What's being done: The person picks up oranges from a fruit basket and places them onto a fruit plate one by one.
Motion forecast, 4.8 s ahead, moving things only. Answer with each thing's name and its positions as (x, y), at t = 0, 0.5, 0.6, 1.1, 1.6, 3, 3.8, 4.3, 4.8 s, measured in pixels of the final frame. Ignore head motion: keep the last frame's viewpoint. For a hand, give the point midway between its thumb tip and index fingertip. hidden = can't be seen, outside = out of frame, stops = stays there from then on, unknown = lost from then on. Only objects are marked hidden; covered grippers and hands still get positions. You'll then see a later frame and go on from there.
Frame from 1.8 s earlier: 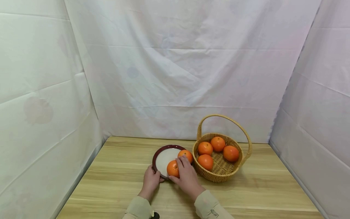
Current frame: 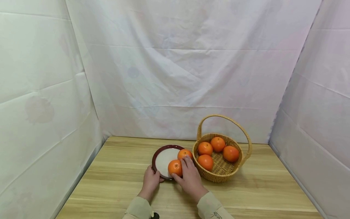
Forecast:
right hand: (177, 168) (179, 167) (179, 166) (190, 160) (198, 157) (203, 156) (204, 157) stops

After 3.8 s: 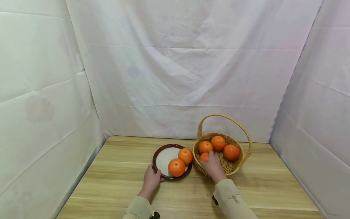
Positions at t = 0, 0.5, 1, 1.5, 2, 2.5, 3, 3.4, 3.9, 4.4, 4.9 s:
orange: (206, 159) (207, 158) (207, 157) (207, 156) (205, 156) (204, 155) (198, 155) (193, 158) (188, 157) (183, 157) (177, 157)
right hand: (205, 156) (206, 155) (206, 155) (206, 153) (204, 153) (202, 153) (197, 153) (191, 156) (187, 156) (181, 157) (175, 156)

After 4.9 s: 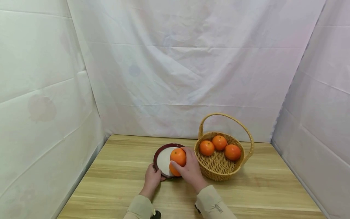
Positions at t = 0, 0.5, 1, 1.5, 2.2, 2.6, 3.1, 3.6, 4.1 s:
orange: (176, 169) hidden hidden hidden (182, 165) (183, 165) (184, 163) stops
orange: (178, 157) (171, 159) (167, 161) (163, 164) (163, 164) (164, 166) stops
right hand: (176, 156) (169, 158) (164, 161) (160, 163) (160, 165) (162, 166) (163, 166) (165, 165) (167, 165)

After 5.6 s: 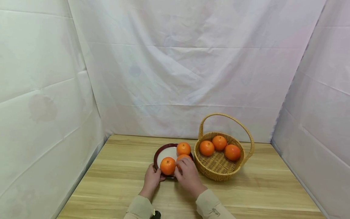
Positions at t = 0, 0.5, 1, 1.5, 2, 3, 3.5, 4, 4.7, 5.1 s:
right hand: (175, 168) (185, 157) (191, 152) (195, 149) (199, 144) (206, 143) stops

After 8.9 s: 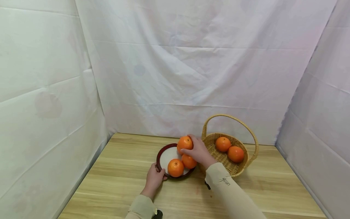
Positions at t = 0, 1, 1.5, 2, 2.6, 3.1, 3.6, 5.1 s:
orange: (186, 144) (172, 150) (169, 150) (165, 153) (162, 158) (163, 160) stops
right hand: (184, 142) (169, 149) (167, 149) (163, 153) (160, 157) (161, 159) (162, 158) (178, 156)

